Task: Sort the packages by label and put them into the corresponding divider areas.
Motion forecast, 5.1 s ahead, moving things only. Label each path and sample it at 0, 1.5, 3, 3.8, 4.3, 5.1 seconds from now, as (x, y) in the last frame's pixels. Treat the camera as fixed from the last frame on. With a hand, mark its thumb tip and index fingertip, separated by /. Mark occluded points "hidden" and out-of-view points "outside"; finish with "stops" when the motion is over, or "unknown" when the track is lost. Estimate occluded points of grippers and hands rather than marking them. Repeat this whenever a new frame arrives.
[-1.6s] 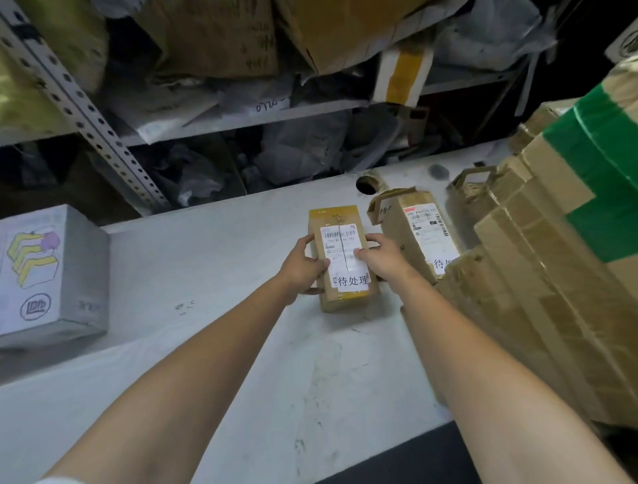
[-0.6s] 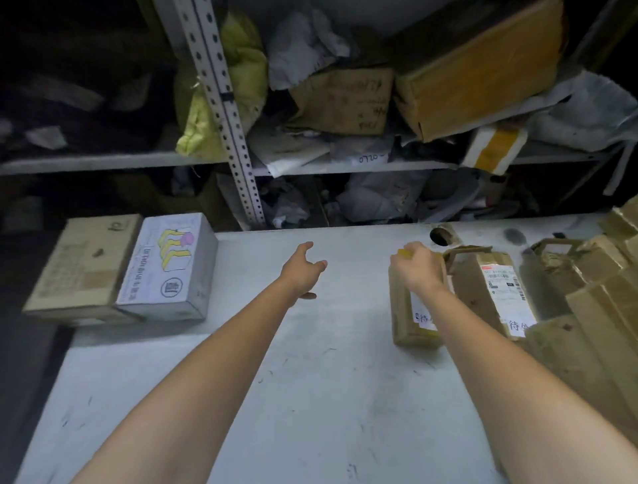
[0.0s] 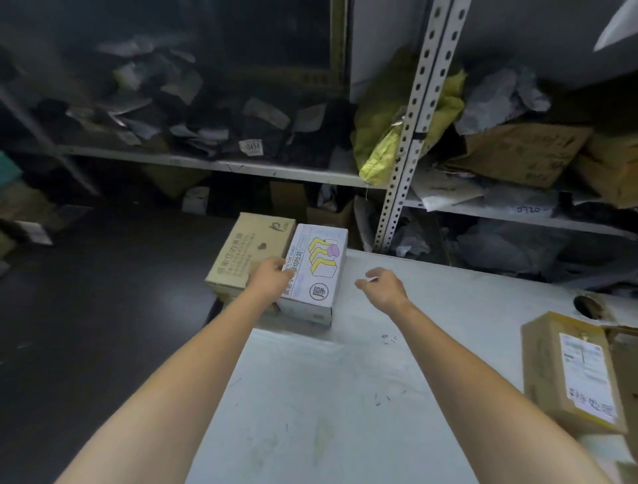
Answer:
white box with yellow toast illustration: (313, 271) (334, 274) (511, 472) (480, 405) (499, 411) outside
left hand: (291, 269)/(284, 261) (314, 274)/(304, 259) outside outside/(465, 456) (470, 463)/(465, 422) outside
right hand: (357, 280)/(367, 275) (346, 272)/(356, 262) outside outside outside outside

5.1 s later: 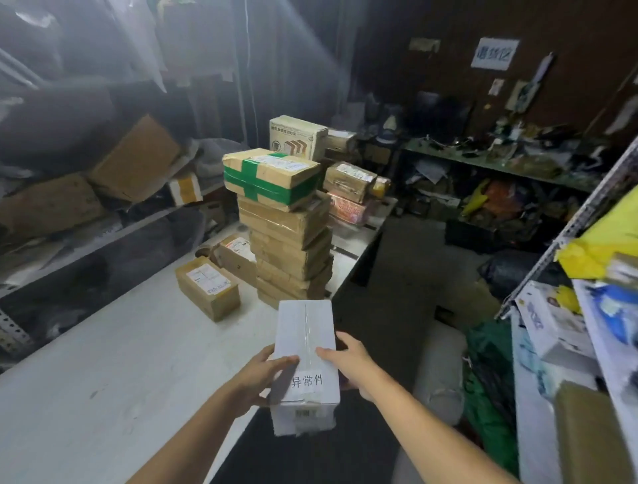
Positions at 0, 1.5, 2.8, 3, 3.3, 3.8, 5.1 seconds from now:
white box with yellow toast illustration: (305, 364) (434, 176) (385, 153) (384, 156) (384, 156) (384, 156) hidden
left hand: (301, 355)/(284, 347) (428, 171)/(418, 169) (386, 147)/(375, 148) (383, 150)/(369, 151) (381, 151)/(369, 154) (378, 151)/(369, 154) (477, 275)/(469, 297)
right hand: (319, 349)/(331, 333) (443, 166)/(448, 163) (385, 146)/(376, 144) (385, 149)/(375, 148) (384, 148)/(377, 149) (383, 144)/(376, 146) (437, 233)/(415, 240)

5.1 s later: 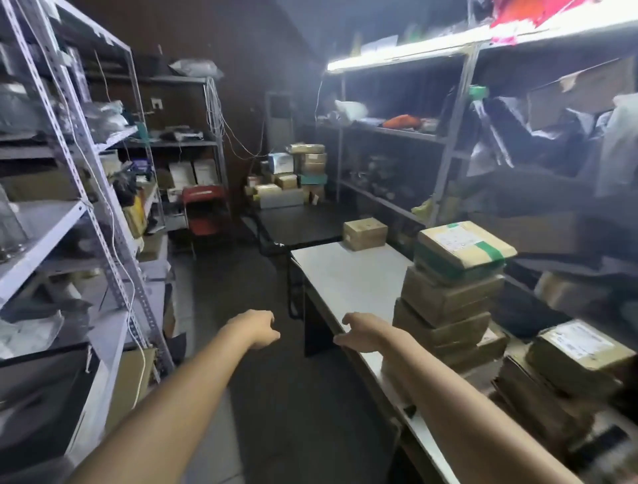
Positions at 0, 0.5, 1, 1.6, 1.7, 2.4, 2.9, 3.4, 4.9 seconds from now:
brown carton with printed text and heart: (365, 234) (365, 234) (365, 234) (365, 234) (365, 234) (363, 233) (372, 233) (376, 239) (378, 265)
left hand: (277, 335)/(272, 321) (254, 285)/(248, 280) (260, 241)/(256, 241) (308, 217)/(307, 219) (316, 217)/(315, 219) (354, 221)/(356, 224) (364, 217)/(369, 219) (365, 225)/(370, 226) (369, 243)/(382, 243)
right hand: (338, 336)/(346, 326) (294, 282)/(301, 281) (300, 244)/(307, 245) (341, 224)/(350, 227) (348, 222)/(357, 226) (361, 226)/(371, 227) (370, 220)/(376, 234) (375, 227)/(381, 232) (373, 252)/(386, 257)

